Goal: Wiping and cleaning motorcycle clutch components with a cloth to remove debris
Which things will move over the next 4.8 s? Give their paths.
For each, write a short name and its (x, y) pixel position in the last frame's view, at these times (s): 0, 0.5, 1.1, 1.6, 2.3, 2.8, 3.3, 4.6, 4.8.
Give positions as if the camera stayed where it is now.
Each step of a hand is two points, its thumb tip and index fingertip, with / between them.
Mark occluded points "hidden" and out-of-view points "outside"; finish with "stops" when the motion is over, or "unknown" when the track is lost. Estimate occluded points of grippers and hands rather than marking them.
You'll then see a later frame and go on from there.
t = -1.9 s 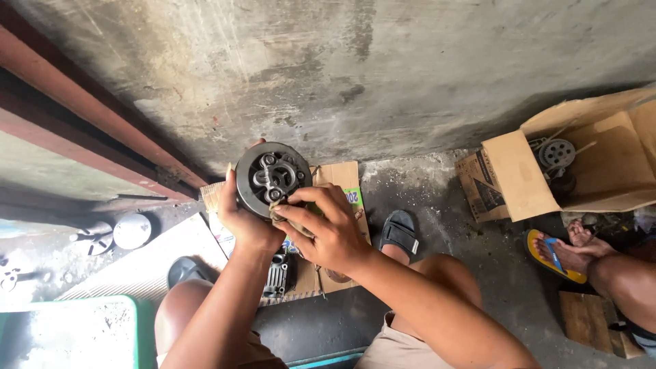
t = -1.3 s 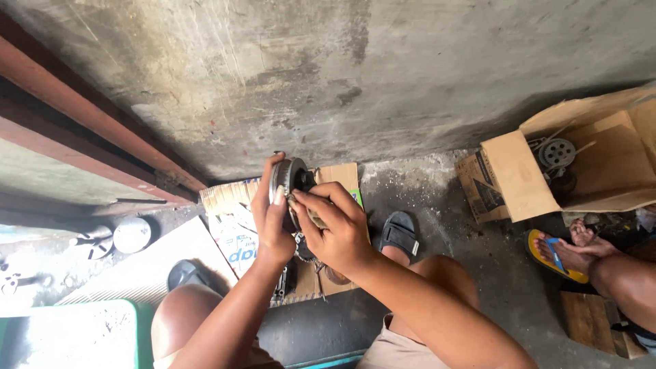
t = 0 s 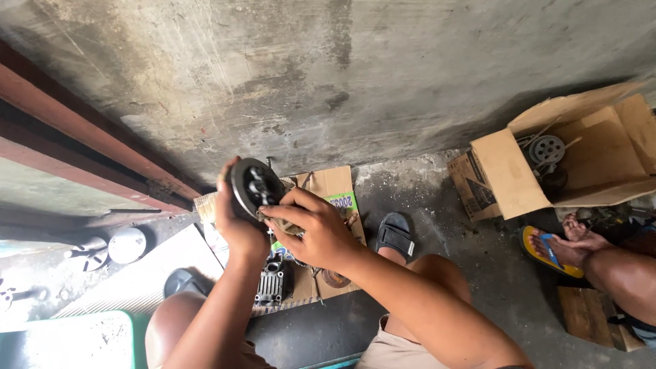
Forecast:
round gray metal clutch hub assembly: (256, 191) (245, 186) (275, 204) (277, 211) (277, 210) (271, 206) (279, 211) (284, 205) (277, 201)
dirty olive-brown cloth: (285, 223) (303, 208) (322, 189) (321, 185) (330, 193) (326, 193) (332, 189) (309, 204) (299, 192)
left hand: (227, 185)/(235, 162) (194, 177)/(236, 145) (232, 192)/(269, 159) (239, 201)/(273, 164) (240, 206)/(277, 161) (231, 206)/(270, 157) (243, 209)/(278, 167) (265, 192)/(285, 164) (257, 187)/(278, 158)
right hand: (271, 221)/(262, 213) (292, 205)/(281, 194) (313, 180)/(303, 174) (318, 185)/(303, 182) (308, 190)/(308, 182) (310, 190)/(307, 185) (313, 184)/(312, 176) (298, 195)/(287, 191) (288, 208)/(279, 207)

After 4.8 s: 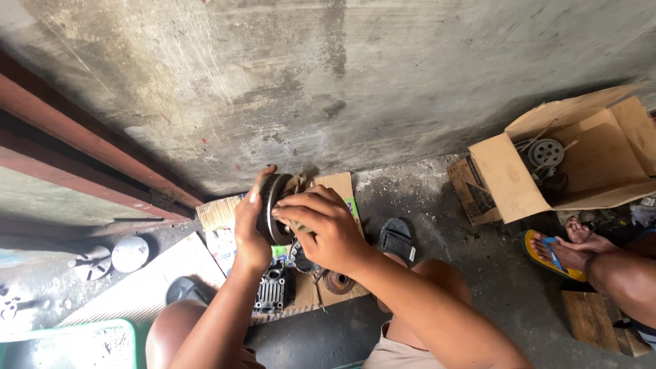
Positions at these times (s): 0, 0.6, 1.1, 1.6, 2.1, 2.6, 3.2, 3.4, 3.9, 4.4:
round gray metal clutch hub assembly: (276, 208) (259, 200) (282, 208) (271, 205) (278, 204) (281, 205) (284, 208) (285, 209) (273, 210) (270, 219)
dirty olive-brown cloth: (297, 199) (276, 193) (312, 205) (289, 227) (305, 218) (327, 210) (301, 224) (317, 212) (330, 188) (320, 197)
left hand: (256, 194)/(277, 166) (235, 194)/(253, 166) (268, 197)/(279, 167) (253, 198)/(264, 171) (278, 196)/(280, 169) (255, 194)/(268, 166) (265, 205)/(277, 172) (282, 210)/(289, 173) (226, 198)/(262, 165) (227, 208)/(263, 171)
right hand: (286, 215)/(277, 214) (274, 235)/(263, 240) (295, 203)/(289, 196) (284, 224)/(276, 225) (294, 212)/(285, 208) (325, 199)/(328, 192) (287, 215)/(284, 211) (301, 205)/(299, 207) (312, 183)/(308, 180) (299, 197)/(293, 178)

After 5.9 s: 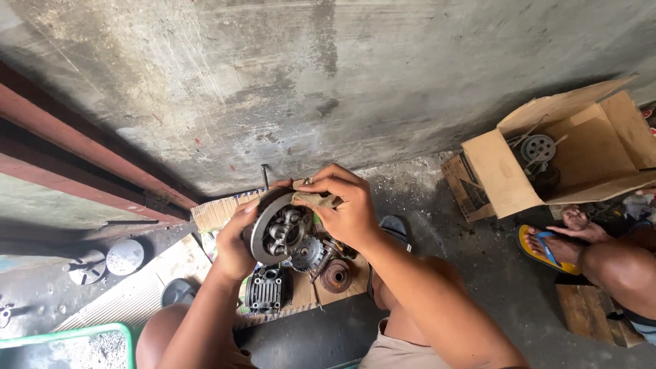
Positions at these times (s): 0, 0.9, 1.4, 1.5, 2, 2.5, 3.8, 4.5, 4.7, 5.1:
round gray metal clutch hub assembly: (277, 224) (260, 213) (264, 213) (269, 215) (257, 211) (274, 218) (265, 215) (258, 212) (271, 216) (278, 218)
left hand: (254, 210)/(288, 190) (213, 201)/(257, 164) (220, 198)/(261, 165) (225, 202)/(264, 168) (211, 198)/(253, 162) (238, 209)/(274, 171) (222, 206)/(264, 168) (214, 204)/(257, 165) (237, 213)/(275, 178) (258, 205)/(290, 189)
right hand: (295, 195)/(298, 189) (297, 197)/(302, 198) (303, 190)/(311, 197) (305, 185)/(315, 193) (297, 193)/(307, 193) (296, 190)/(310, 183) (295, 190)/(306, 193) (292, 194)/(303, 197) (293, 192)/(306, 191) (291, 193)/(310, 185)

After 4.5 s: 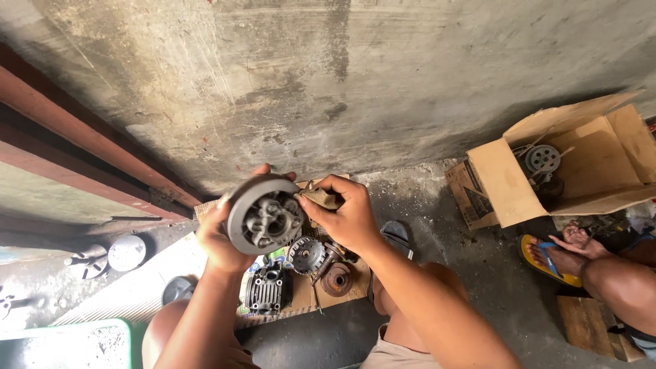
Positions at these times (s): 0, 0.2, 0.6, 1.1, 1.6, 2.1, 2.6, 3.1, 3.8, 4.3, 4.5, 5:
round gray metal clutch hub assembly: (264, 214) (276, 219) (284, 220) (281, 215) (274, 208) (279, 209) (278, 208) (286, 215) (260, 200) (271, 201) (279, 196) (252, 197)
dirty olive-brown cloth: (319, 197) (322, 194) (320, 195) (299, 210) (289, 224) (306, 208) (301, 222) (316, 208) (270, 258) (275, 253) (286, 228) (263, 239)
left hand: (221, 205)/(265, 167) (243, 214)/(282, 180) (264, 206)/(297, 192) (263, 197)/(285, 175) (257, 200)/(274, 168) (267, 200)/(273, 169) (267, 205)/(276, 174) (269, 209)/(287, 178) (222, 190)/(241, 166) (245, 182)/(255, 166) (266, 203)/(270, 172) (233, 186)/(231, 166)
right hand: (298, 197)/(310, 201) (300, 195)/(313, 194) (298, 196)/(317, 188) (296, 207)/(294, 205) (288, 225)/(282, 218) (297, 200)/(294, 187) (290, 214)/(285, 204) (301, 199)/(299, 189) (258, 258)/(261, 239) (263, 244)/(267, 224) (294, 217)/(286, 206) (276, 235)/(269, 222)

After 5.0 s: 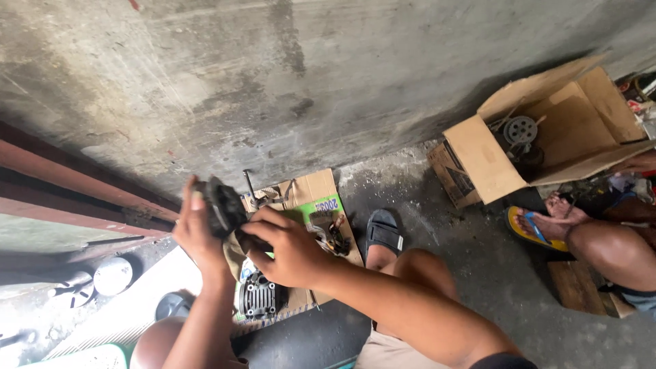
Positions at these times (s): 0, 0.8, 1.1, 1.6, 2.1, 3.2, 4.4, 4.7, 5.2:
round gray metal clutch hub assembly: (221, 207) (235, 203) (242, 211) (229, 207) (211, 206) (229, 220) (252, 225) (247, 220) (245, 209)
dirty olive-brown cloth: (236, 249) (254, 228) (272, 214) (244, 212) (244, 249) (277, 215) (278, 212) (261, 222) (243, 259)
left hand: (198, 198)/(195, 177) (234, 201)/(216, 173) (252, 208)/(229, 177) (218, 205)/(214, 178) (159, 205)/(179, 176) (178, 211)/(214, 172) (228, 227)/(256, 184) (228, 216)/(253, 184) (212, 214)/(228, 176)
right hand: (250, 243)/(240, 231) (268, 226)/(250, 215) (272, 209)/(263, 200) (246, 226)/(247, 220) (254, 234)/(234, 231) (274, 202)/(262, 200) (270, 201)/(267, 193) (251, 230)/(247, 209) (240, 254)/(227, 251)

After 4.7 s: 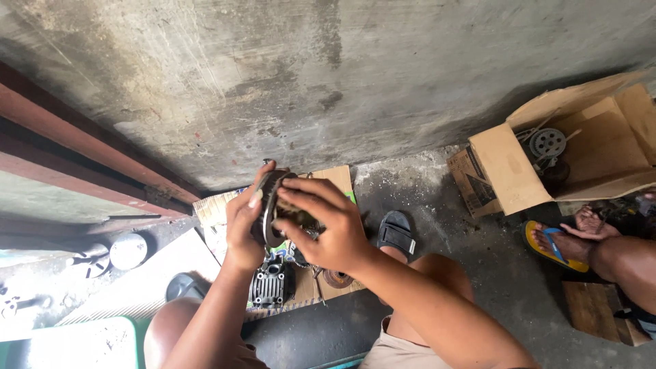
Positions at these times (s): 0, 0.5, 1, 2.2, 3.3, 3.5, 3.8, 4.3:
round gray metal clutch hub assembly: (273, 207) (270, 196) (276, 210) (270, 193) (264, 196) (252, 194) (250, 191) (283, 209)
dirty olive-brown cloth: (290, 210) (269, 245) (311, 187) (247, 229) (272, 230) (259, 232) (261, 236) (305, 184)
left hand: (256, 201)/(280, 172) (238, 198)/(255, 162) (237, 203)/(266, 164) (236, 201)/(254, 171) (231, 196)/(239, 170) (216, 191)/(229, 166) (203, 186)/(230, 167) (266, 204)/(275, 169)
right hand: (280, 217)/(278, 196) (265, 240)/(255, 236) (304, 179)/(298, 174) (260, 224)/(249, 223) (271, 219)/(259, 216) (266, 226)/(256, 227) (268, 229)/(259, 232) (300, 186)/(290, 175)

